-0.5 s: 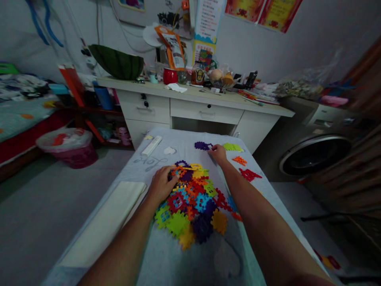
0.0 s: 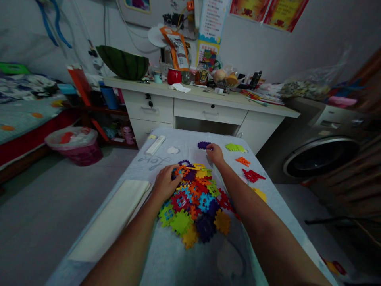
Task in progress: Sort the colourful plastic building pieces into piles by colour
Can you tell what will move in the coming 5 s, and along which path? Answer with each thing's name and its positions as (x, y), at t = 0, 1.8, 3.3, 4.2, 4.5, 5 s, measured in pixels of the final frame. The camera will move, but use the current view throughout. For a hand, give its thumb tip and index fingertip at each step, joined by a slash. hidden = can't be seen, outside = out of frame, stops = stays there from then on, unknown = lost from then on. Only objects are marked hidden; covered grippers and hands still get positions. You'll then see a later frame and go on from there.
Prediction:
light blue square piece: (238, 204) (238, 204) (238, 204) (238, 204) (239, 203) (246, 199)
right hand: (208, 151)/(206, 148) (213, 153)/(213, 151) (272, 190)/(269, 194) (257, 202)/(256, 189) (243, 208)/(241, 194) (250, 195)/(246, 196)

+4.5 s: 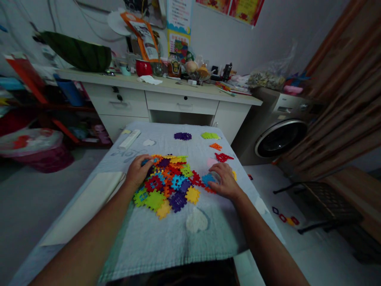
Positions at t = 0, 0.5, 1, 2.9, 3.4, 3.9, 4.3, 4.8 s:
light blue square piece: (208, 180) (212, 174) (232, 194) stops
orange square piece: (211, 188) (211, 188) (211, 188) (220, 146) (215, 145) stops
right hand: (210, 182)/(209, 171) (214, 170)/(212, 172) (232, 188)/(232, 183) (225, 145)/(224, 146) (212, 153)/(210, 152) (187, 168)/(185, 158) (190, 163)/(186, 159) (189, 157)/(186, 156)

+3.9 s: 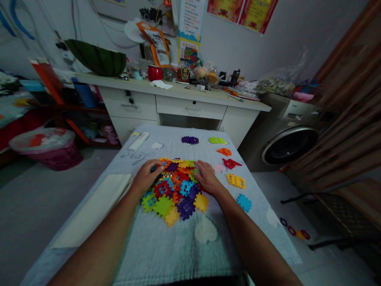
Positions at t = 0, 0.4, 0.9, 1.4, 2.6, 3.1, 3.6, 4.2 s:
lime green flat piece: (187, 164) (188, 164) (191, 160) (193, 157) (209, 142) (215, 139) stops
right hand: (195, 174)/(193, 164) (198, 168)/(194, 165) (196, 162)/(193, 161) (200, 159)/(198, 157) (212, 145)/(214, 144) (219, 134)/(220, 134) (222, 131)/(222, 132) (196, 162)/(194, 159)

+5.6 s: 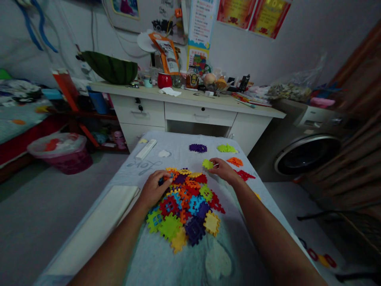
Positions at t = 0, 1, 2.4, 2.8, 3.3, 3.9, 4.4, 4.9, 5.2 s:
lime green small piece: (208, 164) (223, 147) (227, 149) stops
yellow solid square piece: (195, 176) hidden (195, 175) (200, 170) (201, 170) (204, 167) (241, 192) (244, 197) (243, 197)
right hand: (210, 171)/(209, 162) (226, 149)/(228, 148) (203, 179)/(197, 174) (208, 171)/(205, 166) (208, 172)/(205, 168) (210, 169)/(209, 166) (248, 193)/(245, 188) (252, 197)/(247, 191) (253, 196)/(247, 188)

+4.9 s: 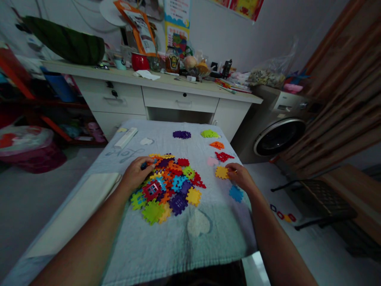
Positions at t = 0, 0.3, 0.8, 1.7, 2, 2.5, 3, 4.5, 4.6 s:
red square piece: (183, 162) (183, 162) (183, 162) (218, 153) (220, 155) (216, 155) stops
red triangle piece: (199, 181) (199, 181) (199, 181) (199, 181) (199, 181) (199, 181) (201, 175) (215, 156) (215, 156)
right hand: (230, 173)/(226, 168) (230, 171)/(225, 166) (190, 168)/(186, 162) (223, 151)/(222, 150) (226, 154)/(224, 155) (202, 175)/(200, 169) (204, 183)/(197, 174) (216, 161)/(213, 162) (215, 160)/(212, 161)

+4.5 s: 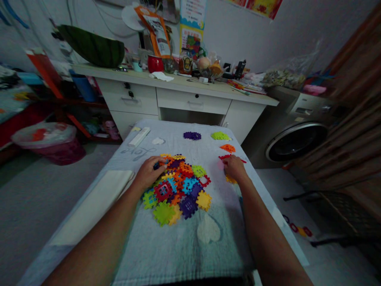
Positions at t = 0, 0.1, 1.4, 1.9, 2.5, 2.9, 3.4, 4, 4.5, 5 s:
lime green square piece: (199, 171) (199, 171) (220, 137) (224, 135) stops
yellow square frame piece: hidden hidden (178, 157) (178, 157) (178, 157) (178, 157) (178, 157) (198, 152) (238, 171) (249, 176)
right hand: (227, 164)/(224, 166) (225, 164)/(222, 164) (226, 139)/(226, 139) (224, 131)/(226, 132) (230, 134)/(230, 134) (212, 143)/(211, 141) (185, 161)/(182, 159) (204, 154)/(205, 153) (245, 174)/(244, 172) (256, 181)/(256, 180)

